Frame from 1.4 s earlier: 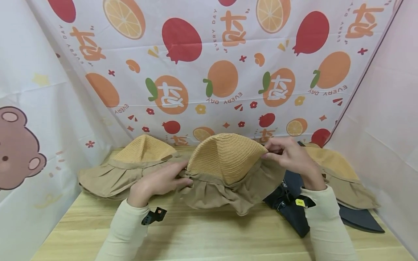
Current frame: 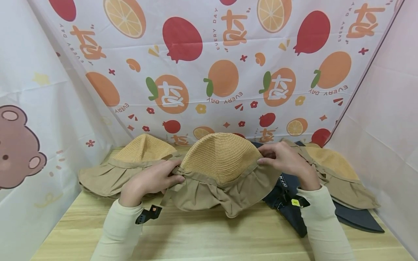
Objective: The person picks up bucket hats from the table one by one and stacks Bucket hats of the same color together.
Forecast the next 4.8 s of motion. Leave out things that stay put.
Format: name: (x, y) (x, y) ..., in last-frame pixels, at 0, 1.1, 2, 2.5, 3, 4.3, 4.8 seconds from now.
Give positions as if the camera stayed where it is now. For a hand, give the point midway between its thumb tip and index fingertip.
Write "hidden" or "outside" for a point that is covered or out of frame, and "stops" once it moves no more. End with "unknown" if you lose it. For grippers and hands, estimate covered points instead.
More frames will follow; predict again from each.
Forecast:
tan bucket hat with straw crown: (219, 172) (219, 173) (217, 175) (215, 175) (206, 171) (187, 168) (175, 164)
left hand: (176, 175) (174, 177) (171, 176) (167, 178) (156, 170) (138, 165) (121, 160)
right hand: (246, 159) (245, 163) (245, 167) (242, 168) (235, 165) (219, 157) (210, 153)

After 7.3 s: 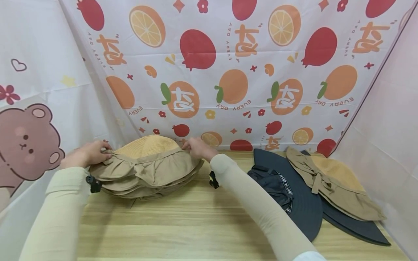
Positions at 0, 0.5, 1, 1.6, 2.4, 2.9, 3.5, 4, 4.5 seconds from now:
tan bucket hat with straw crown: (150, 159) (151, 160) (152, 160) (158, 159) (159, 160) (158, 159) (158, 158) (158, 160) (153, 158)
right hand: (176, 149) (176, 154) (173, 156) (155, 165) (156, 165) (157, 165) (159, 165) (171, 163) (223, 161)

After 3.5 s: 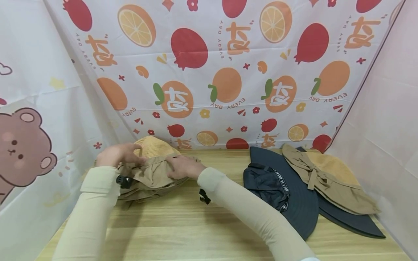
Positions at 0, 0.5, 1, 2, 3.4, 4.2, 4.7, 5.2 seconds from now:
tan bucket hat with straw crown: (330, 179) (330, 179) (330, 179) (330, 179) (330, 179) (328, 171) (322, 159) (300, 156)
left hand: (132, 155) (148, 152) (180, 166) unknown
right hand: (153, 166) (166, 164) (218, 160) (272, 154) (335, 169) (345, 181) (347, 163) (323, 152)

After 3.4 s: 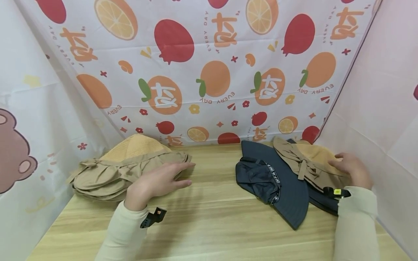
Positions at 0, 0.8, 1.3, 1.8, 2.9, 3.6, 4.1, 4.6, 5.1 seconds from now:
tan bucket hat with straw crown: (317, 165) (317, 162) (311, 151) (289, 148) (236, 169) (222, 172) (220, 169) stops
left hand: (182, 174) (181, 174) (181, 174) (181, 173) (180, 171) (176, 177) (172, 170) (169, 166) (167, 167)
right hand: (324, 160) (333, 172) (335, 153) (312, 144) (253, 155) (241, 158) (239, 161) (241, 165) (243, 166)

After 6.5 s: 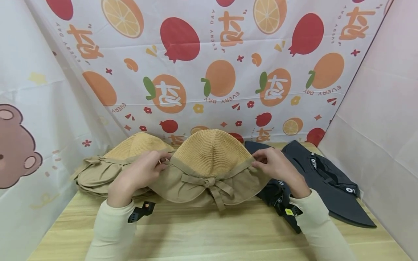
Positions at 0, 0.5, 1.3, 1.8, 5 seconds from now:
tan bucket hat with straw crown: (210, 167) (204, 166) (171, 153) (147, 145) (140, 156)
left hand: (160, 165) (150, 162) (111, 147) (82, 138) (105, 147)
right hand: (242, 162) (234, 161) (207, 141) (183, 131) (145, 151)

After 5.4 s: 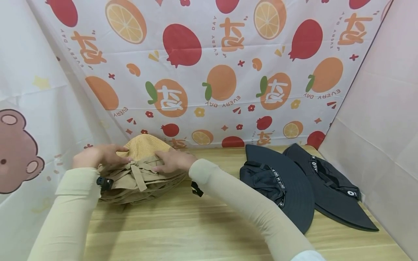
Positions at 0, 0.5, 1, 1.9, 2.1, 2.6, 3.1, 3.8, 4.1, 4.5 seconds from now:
left hand: (118, 154) (119, 157) (119, 158) (118, 159) (118, 159) (119, 159) (118, 157) (155, 160) (168, 168) (173, 174)
right hand: (140, 161) (143, 162) (145, 163) (146, 163) (145, 163) (148, 163) (150, 163) (200, 163) (234, 178) (263, 200)

